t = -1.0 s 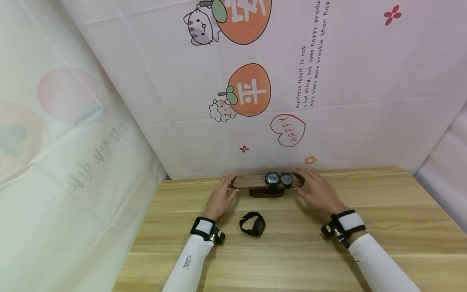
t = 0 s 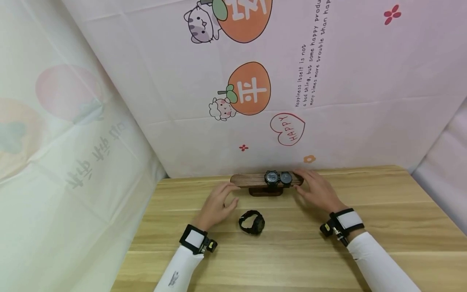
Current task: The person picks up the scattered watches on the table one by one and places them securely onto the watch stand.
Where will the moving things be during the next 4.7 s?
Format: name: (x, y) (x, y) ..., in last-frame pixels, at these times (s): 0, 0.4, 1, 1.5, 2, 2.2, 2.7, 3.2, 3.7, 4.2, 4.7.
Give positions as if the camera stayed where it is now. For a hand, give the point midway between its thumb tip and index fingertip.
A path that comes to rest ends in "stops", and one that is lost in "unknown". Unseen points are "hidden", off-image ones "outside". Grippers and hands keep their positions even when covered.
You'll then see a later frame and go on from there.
black digital watch with reflective face: (252, 222) (252, 222) (252, 222) (255, 225) (255, 224) (256, 225) (256, 224) (255, 222) (255, 219) (253, 214) (250, 210)
left hand: (244, 194) (256, 209) (261, 222) (262, 225) (265, 222) (265, 223) (266, 224) (265, 221) (264, 219) (261, 215) (256, 210)

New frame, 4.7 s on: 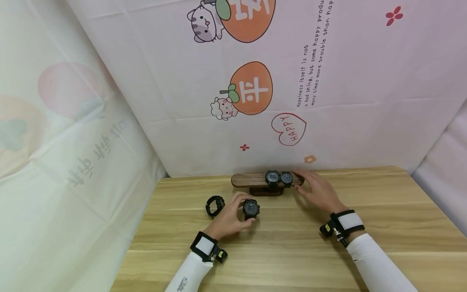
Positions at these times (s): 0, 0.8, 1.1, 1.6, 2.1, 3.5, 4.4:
black digital watch with reflective face: (251, 209) (245, 201) (242, 197) (237, 193) (232, 191) (226, 185) (230, 181)
left hand: (257, 209) (251, 200) (248, 198) (243, 193) (238, 191) (232, 185) (235, 181)

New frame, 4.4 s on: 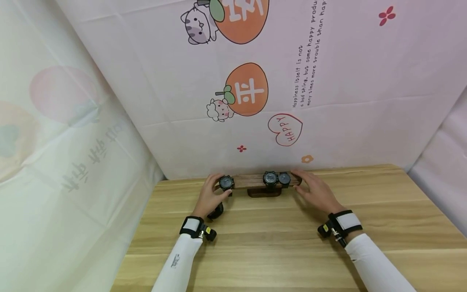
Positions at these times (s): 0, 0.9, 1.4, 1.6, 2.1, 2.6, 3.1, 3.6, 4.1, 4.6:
black digital watch with reflective face: (227, 182) (233, 181) (235, 181) (236, 181) (238, 181) (241, 181) (244, 181) (247, 181) (250, 181) (254, 180)
left hand: (233, 182) (239, 182) (241, 181) (243, 181) (244, 181) (247, 182) (250, 182) (252, 182) (255, 181) (259, 181)

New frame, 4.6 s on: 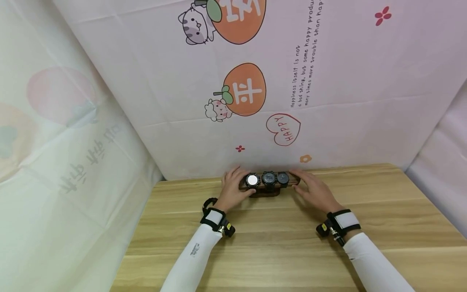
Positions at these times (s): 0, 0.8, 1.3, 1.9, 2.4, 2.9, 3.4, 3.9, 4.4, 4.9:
left hand: (258, 181) (259, 181) (252, 181) (240, 187) (231, 198) (227, 202) (223, 204) stops

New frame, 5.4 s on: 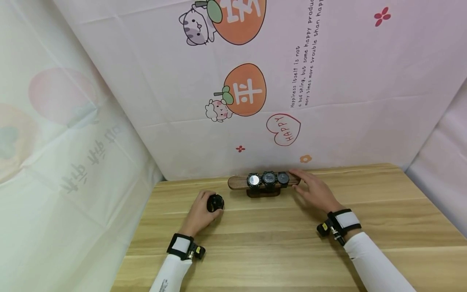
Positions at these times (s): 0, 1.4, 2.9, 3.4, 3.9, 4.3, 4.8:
black digital watch with dark face: (215, 203) (226, 188) (230, 183) (233, 183) (236, 182) stops
left hand: (223, 201) (231, 188) (237, 183) (239, 183) (242, 183) stops

